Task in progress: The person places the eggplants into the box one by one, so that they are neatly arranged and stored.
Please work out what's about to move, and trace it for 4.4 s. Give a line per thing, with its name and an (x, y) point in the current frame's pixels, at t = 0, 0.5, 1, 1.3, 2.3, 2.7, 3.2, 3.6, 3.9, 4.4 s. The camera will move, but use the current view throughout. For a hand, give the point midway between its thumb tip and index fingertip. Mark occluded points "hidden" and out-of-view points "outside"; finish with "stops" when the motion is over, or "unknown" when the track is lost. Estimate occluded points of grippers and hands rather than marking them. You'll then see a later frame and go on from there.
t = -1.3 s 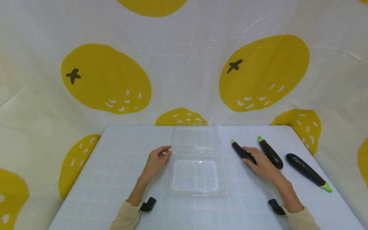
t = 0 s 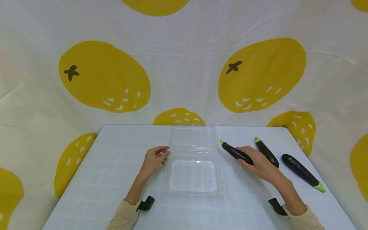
dark purple eggplant with green stem: (237, 153) (231, 156) (219, 160) (210, 165) (195, 178) (193, 182) stops
right hand: (238, 156) (231, 158) (219, 163) (210, 169) (196, 181) (194, 185) (195, 185) (204, 176) (210, 169) (227, 159)

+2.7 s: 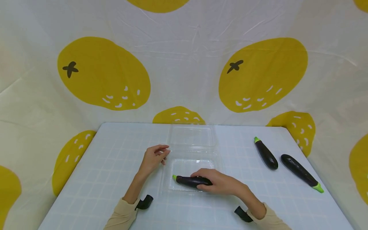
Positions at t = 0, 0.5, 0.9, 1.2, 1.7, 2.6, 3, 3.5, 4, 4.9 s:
dark purple eggplant with green stem: (267, 154) (267, 154) (267, 154) (267, 154) (267, 154) (267, 154) (267, 154) (267, 154) (266, 153) (259, 153)
right hand: (193, 184) (194, 184) (203, 175) (210, 168) (227, 159) (245, 153) (253, 151) (261, 151) (265, 151) (259, 152)

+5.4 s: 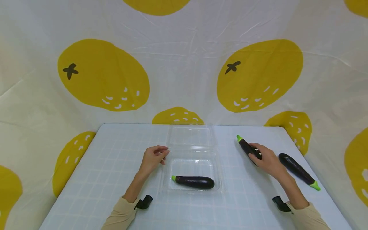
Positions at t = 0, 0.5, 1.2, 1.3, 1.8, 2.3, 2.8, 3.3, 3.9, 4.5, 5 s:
dark purple eggplant with green stem: (250, 150) (243, 149) (231, 150) (229, 149) (216, 152) (204, 158) (198, 161) (194, 166) (192, 170) stops
right hand: (251, 151) (244, 151) (232, 152) (230, 152) (217, 155) (205, 160) (199, 164) (195, 168) (192, 172) (196, 171) (205, 168)

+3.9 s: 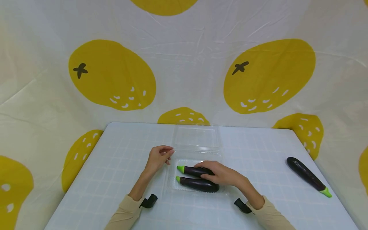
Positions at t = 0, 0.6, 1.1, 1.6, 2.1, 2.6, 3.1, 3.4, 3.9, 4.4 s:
right hand: (197, 173) (200, 172) (210, 169) (222, 165) (234, 164) (247, 164) (261, 165) (271, 166) (287, 166) (297, 167)

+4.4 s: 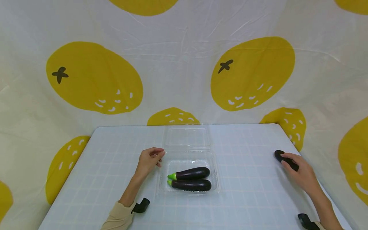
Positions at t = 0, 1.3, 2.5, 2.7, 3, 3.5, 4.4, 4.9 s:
dark purple eggplant with green stem: (292, 164) (286, 169) (276, 167) (276, 166) (275, 163) (273, 160) (262, 159) (254, 157)
right hand: (284, 160) (286, 164) (279, 167) (278, 167) (279, 165) (274, 162) (263, 160) (254, 158)

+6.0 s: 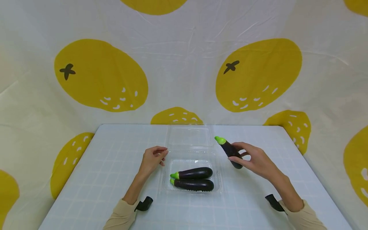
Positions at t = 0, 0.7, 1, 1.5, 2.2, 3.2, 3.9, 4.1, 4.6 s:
dark purple eggplant with green stem: (231, 152) (213, 151) (207, 152) (198, 154) (195, 159) (194, 163) stops
left hand: (166, 152) (166, 152) (166, 152) (167, 152) (167, 152) (167, 152) (166, 151) (165, 150) (164, 143)
right hand: (232, 155) (214, 156) (207, 156) (199, 159) (196, 162) (199, 163) (213, 153) (215, 149) (215, 144)

